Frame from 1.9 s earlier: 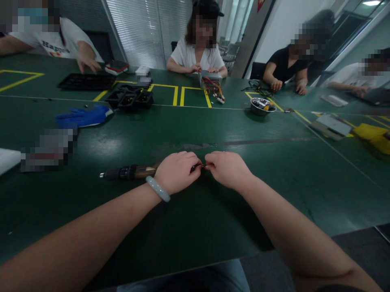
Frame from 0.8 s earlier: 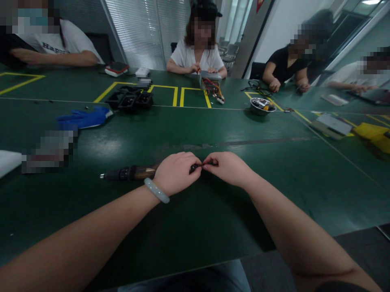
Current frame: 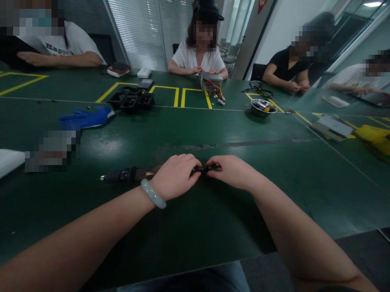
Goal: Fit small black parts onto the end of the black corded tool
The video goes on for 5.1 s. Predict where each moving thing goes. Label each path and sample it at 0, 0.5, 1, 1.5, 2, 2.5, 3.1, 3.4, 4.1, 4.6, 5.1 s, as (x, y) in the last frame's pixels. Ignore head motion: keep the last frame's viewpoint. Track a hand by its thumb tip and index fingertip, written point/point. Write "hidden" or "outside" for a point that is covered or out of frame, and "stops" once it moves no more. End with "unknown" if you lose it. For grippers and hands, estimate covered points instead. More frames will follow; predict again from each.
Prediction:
black corded electric screwdriver: (153, 174) (161, 163) (162, 164) (161, 164) (160, 164) stops
right hand: (209, 172)/(207, 167) (211, 164)/(209, 161) (220, 168)/(213, 160) (212, 168)/(211, 169) (210, 168)/(209, 169) (209, 165)/(207, 167) (206, 164)/(206, 165) (208, 165)/(206, 167) (209, 168)/(207, 168) (208, 168)/(204, 168) (205, 164)/(205, 166)

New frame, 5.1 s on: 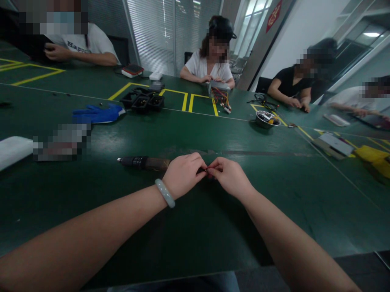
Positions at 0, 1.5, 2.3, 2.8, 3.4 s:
left hand: (207, 173)/(204, 170) (207, 173)/(204, 169) (206, 172)/(203, 169) (207, 172)/(205, 169) (209, 174)/(210, 159)

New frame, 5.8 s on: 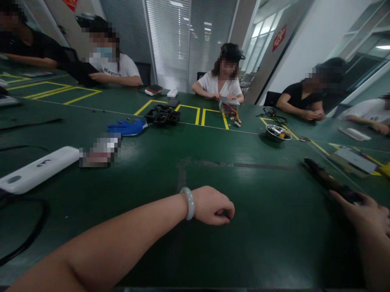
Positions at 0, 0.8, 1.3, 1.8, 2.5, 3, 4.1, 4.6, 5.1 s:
black corded electric screwdriver: hidden (193, 171) (186, 174) (186, 175) (184, 181) stops
left hand: (228, 223)/(231, 218) (214, 184)/(221, 161) (223, 186)/(214, 171) (224, 184)/(216, 174) (224, 191)/(223, 181) (223, 186)/(223, 183) stops

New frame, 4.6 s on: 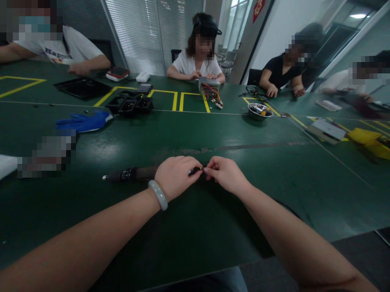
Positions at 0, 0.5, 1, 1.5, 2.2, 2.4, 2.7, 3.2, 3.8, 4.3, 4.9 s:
right hand: (205, 170)/(207, 172) (205, 170)/(207, 173) (205, 168)/(207, 172) (203, 168)/(206, 173) (206, 168)/(203, 160) (205, 169)/(199, 163) (204, 169)/(200, 167) (204, 169)/(202, 165) (200, 169)/(203, 168) (202, 170)/(204, 171) (202, 169)/(204, 172)

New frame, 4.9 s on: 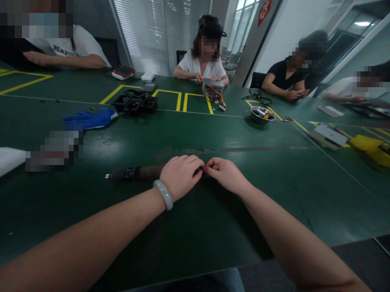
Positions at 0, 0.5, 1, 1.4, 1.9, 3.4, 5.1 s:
black corded electric screwdriver: (156, 172) (156, 172) (156, 172) (156, 172) (156, 172) (159, 172) (340, 174)
left hand: (201, 171)/(202, 168) (202, 171)/(202, 168) (203, 171)/(202, 168) (204, 171)/(202, 168) (204, 171)/(202, 169) (207, 177)/(210, 173) (208, 202)/(217, 198)
right hand: (205, 170)/(207, 172) (206, 170)/(206, 172) (211, 170)/(209, 168) (210, 170)/(209, 170) (211, 171)/(210, 171) (212, 165)/(206, 166) (361, 201)/(373, 208)

